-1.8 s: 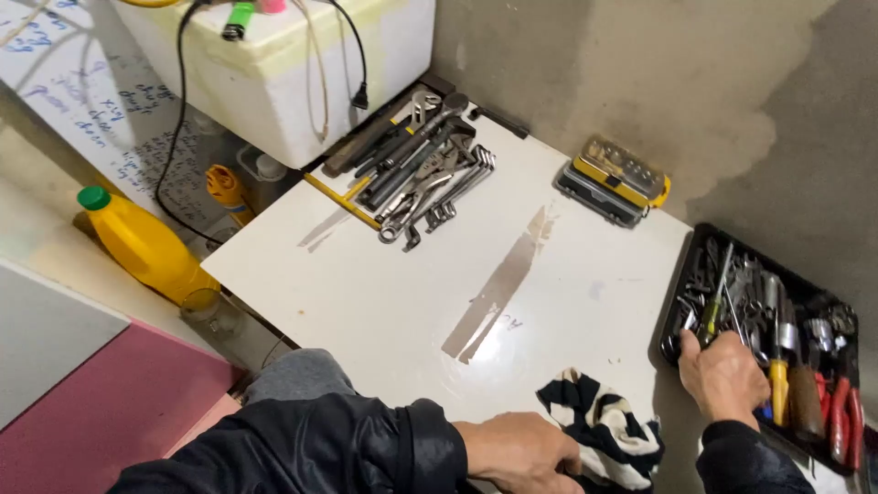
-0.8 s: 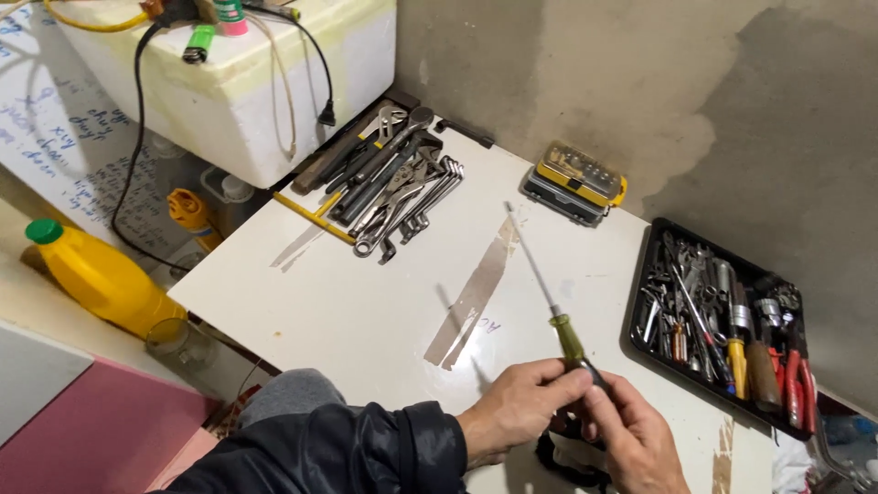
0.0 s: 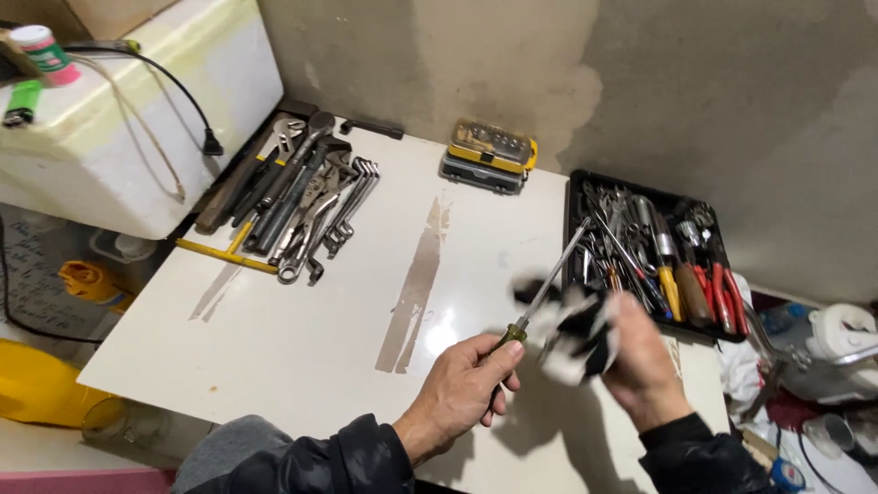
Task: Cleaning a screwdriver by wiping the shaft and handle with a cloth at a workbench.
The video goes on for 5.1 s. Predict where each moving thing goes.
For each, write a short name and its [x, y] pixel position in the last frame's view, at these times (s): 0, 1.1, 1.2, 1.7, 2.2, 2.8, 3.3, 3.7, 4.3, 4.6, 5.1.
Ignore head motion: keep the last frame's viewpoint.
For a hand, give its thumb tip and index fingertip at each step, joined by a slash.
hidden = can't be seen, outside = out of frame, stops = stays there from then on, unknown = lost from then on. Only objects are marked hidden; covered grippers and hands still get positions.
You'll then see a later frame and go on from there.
green-handled screwdriver: [521, 322] [560, 328] [547, 338] [545, 359] [549, 354] [533, 379] [546, 354] [534, 370] [533, 374] [534, 361] [537, 353]
black-and-white striped cloth: [572, 329] [562, 355] [572, 349] [659, 304] [608, 322] [576, 337] [664, 318] [572, 349] [574, 337] [574, 339] [585, 335]
left hand: [518, 346]/[523, 366] [533, 361]/[525, 393] [531, 359]/[533, 389] [533, 378]/[536, 391] [533, 356]/[555, 384] [537, 362]/[536, 396] [536, 371]/[544, 387] [533, 371]/[540, 396] [538, 359]/[529, 379] [535, 372]/[522, 381] [544, 362]/[532, 364]
right hand: [612, 293]/[604, 306] [546, 338]/[539, 322] [556, 322]/[545, 310] [694, 275]/[659, 257] [608, 294]/[598, 287] [563, 318]/[557, 301] [685, 288]/[643, 263] [557, 340]/[549, 319] [560, 327]/[566, 305] [557, 327]/[564, 306] [557, 314]/[568, 303]

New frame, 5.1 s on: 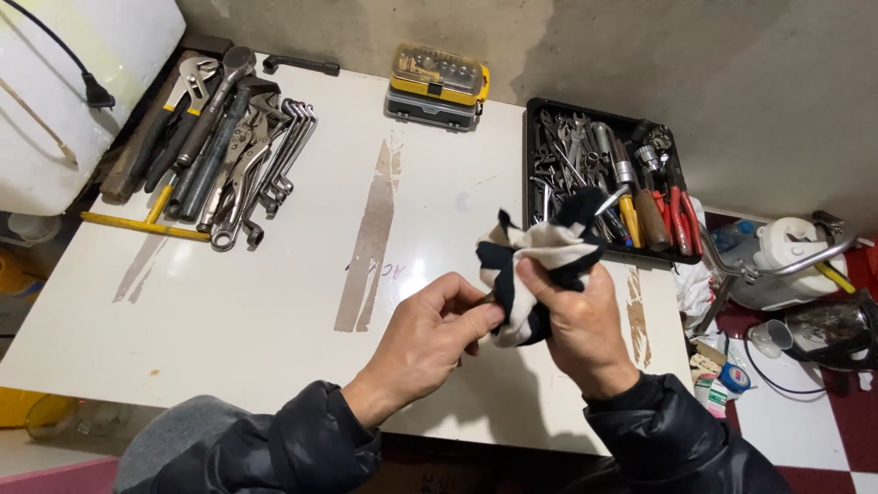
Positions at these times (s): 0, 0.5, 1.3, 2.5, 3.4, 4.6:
green-handled screwdriver: [494, 298] [503, 294] [508, 300] [499, 300] [485, 290] [475, 281]
black-and-white striped cloth: [535, 274] [613, 249] [569, 256] [615, 251] [589, 253] [456, 376]
left hand: [501, 307]/[490, 309] [475, 297]/[491, 326] [491, 319]/[486, 331] [494, 320]/[497, 331] [489, 306]/[491, 325] [497, 332]/[481, 322]
right hand: [511, 254]/[523, 241] [639, 215]/[611, 200] [559, 233]/[564, 216] [675, 205]/[623, 201] [654, 208]/[580, 209] [480, 332]/[489, 338]

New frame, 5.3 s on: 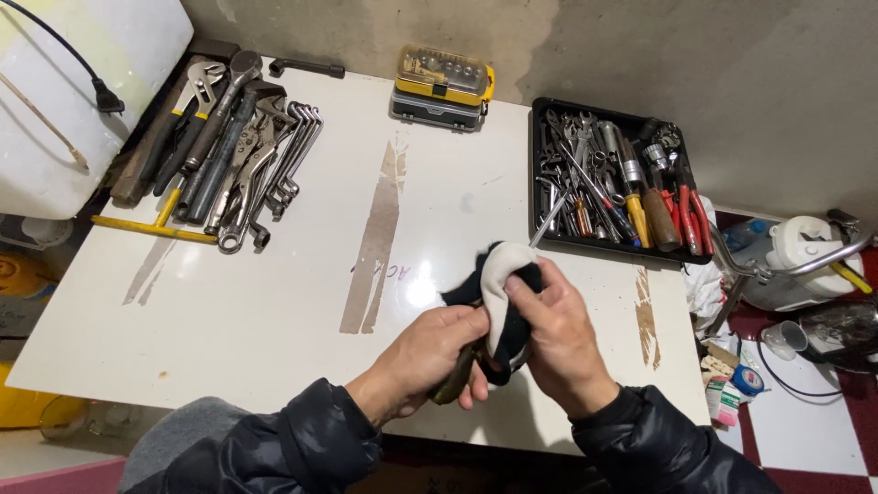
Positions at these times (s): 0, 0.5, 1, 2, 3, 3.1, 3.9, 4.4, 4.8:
green-handled screwdriver: [488, 322] [513, 319] [509, 308] [506, 306] [517, 301] [523, 306] [520, 317] [507, 292] [507, 300]
black-and-white striped cloth: [499, 305] [564, 274] [551, 280] [532, 285] [542, 285] [563, 277] [561, 277] [530, 294] [531, 296]
left hand: [493, 311]/[498, 346] [509, 333]/[503, 358] [501, 319]/[507, 346] [506, 331]/[504, 337] [500, 308]/[514, 336] [505, 319]/[506, 343] [504, 327]/[513, 350] [500, 311]/[487, 329] [507, 313]/[498, 342]
right hand: [504, 281]/[499, 263] [605, 223]/[599, 211] [576, 235]/[566, 230] [555, 250]/[526, 269] [563, 240]/[548, 238] [591, 226]/[580, 220] [590, 222]/[593, 210] [536, 249]/[550, 228] [540, 257]/[543, 243]

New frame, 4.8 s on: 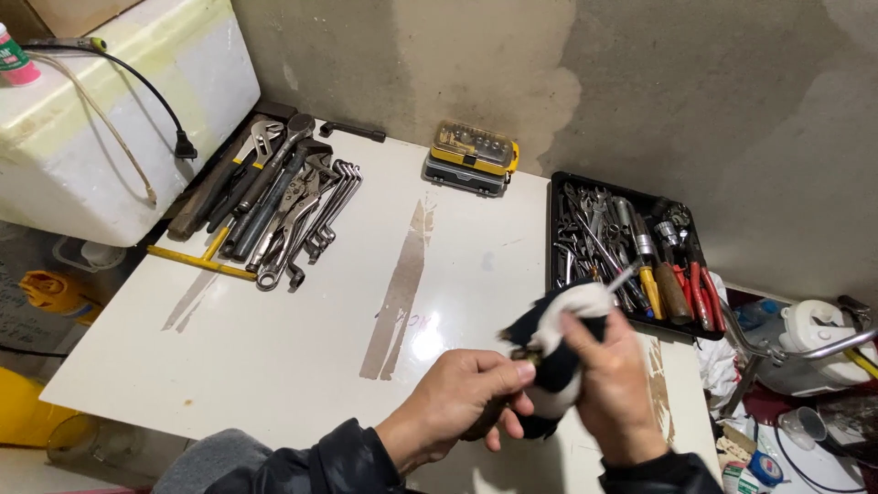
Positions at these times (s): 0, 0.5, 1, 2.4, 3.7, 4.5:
green-handled screwdriver: [532, 354] [515, 352] [518, 327] [535, 347] [530, 341] [531, 356]
black-and-white striped cloth: [554, 353] [530, 364] [535, 358] [576, 335] [550, 349] [556, 342]
left hand: [532, 367]/[522, 395] [511, 371]/[495, 371] [511, 347]/[514, 364] [525, 371]/[515, 375] [517, 361]/[502, 354] [519, 364]/[520, 388]
right hand: [564, 316]/[567, 304] [529, 323]/[538, 314] [585, 292]/[541, 324] [605, 281]/[582, 282] [549, 319]/[549, 315] [549, 321]/[547, 315]

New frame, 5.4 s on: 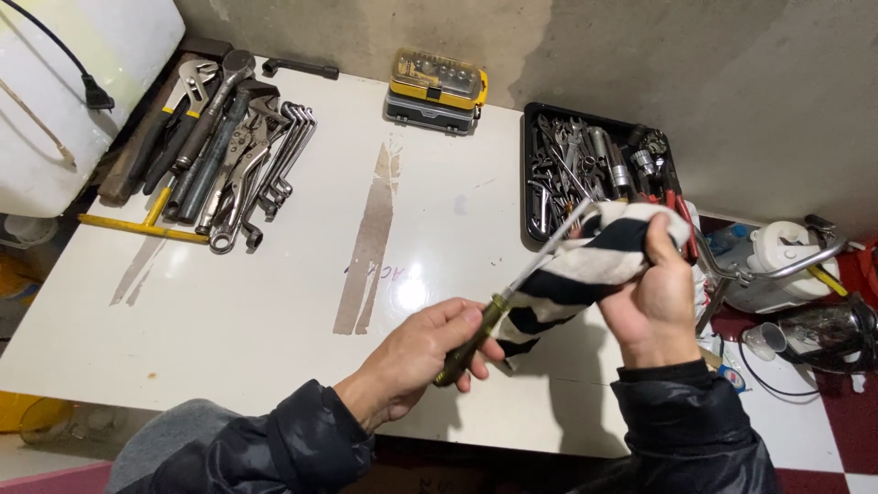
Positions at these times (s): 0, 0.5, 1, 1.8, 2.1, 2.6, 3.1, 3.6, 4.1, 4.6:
green-handled screwdriver: [505, 295] [518, 296] [512, 295] [503, 279] [518, 299] [525, 301] [501, 289] [500, 286] [515, 293] [497, 297]
black-and-white striped cloth: [582, 272] [545, 287] [578, 277] [581, 277] [533, 305] [579, 272] [576, 275] [552, 281] [557, 285] [515, 304]
left hand: [478, 312]/[495, 328] [490, 303]/[511, 335] [497, 325]/[487, 312] [476, 294]/[485, 323] [500, 315]/[499, 338] [495, 303]/[509, 345] [487, 315]/[473, 317] [485, 319]/[472, 308] [497, 330]/[484, 323] [492, 319]/[482, 314]
right hand: [663, 215]/[628, 200] [559, 246]/[549, 240] [615, 218]/[596, 223] [652, 227]/[596, 214] [543, 261]/[521, 267] [614, 218]/[588, 227] [638, 224]/[584, 217] [593, 252]/[548, 241] [589, 226]/[570, 225] [521, 271]/[501, 276]

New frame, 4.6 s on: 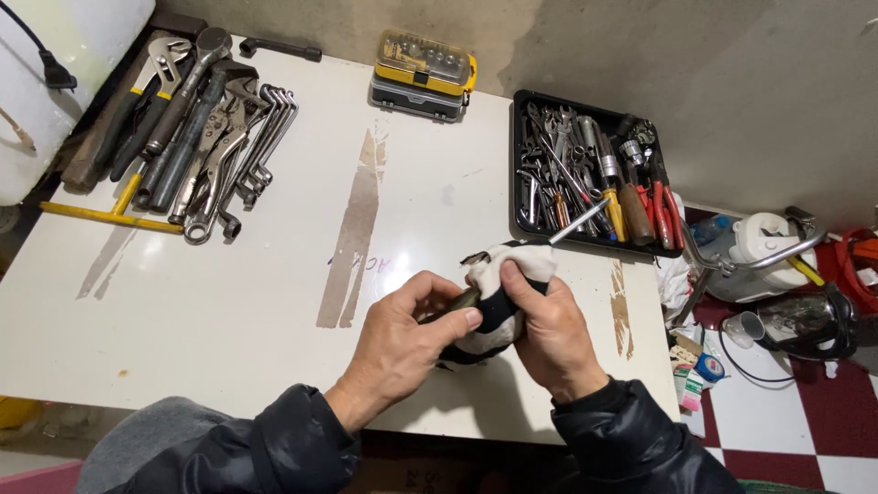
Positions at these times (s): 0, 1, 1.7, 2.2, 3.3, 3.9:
green-handled screwdriver: [481, 291] [508, 289] [481, 298] [484, 291] [490, 305] [498, 299]
black-and-white striped cloth: [499, 298] [550, 281] [506, 297] [512, 292] [522, 293] [520, 299]
left hand: [476, 314]/[466, 308] [474, 295]/[494, 332] [464, 285]/[481, 330] [477, 333]/[466, 297] [483, 320]/[490, 348] [478, 324]/[484, 351]
right hand: [506, 264]/[485, 270] [579, 222]/[553, 219] [503, 275]/[473, 281] [508, 264]/[491, 265] [522, 274]/[482, 284] [527, 265]/[494, 267]

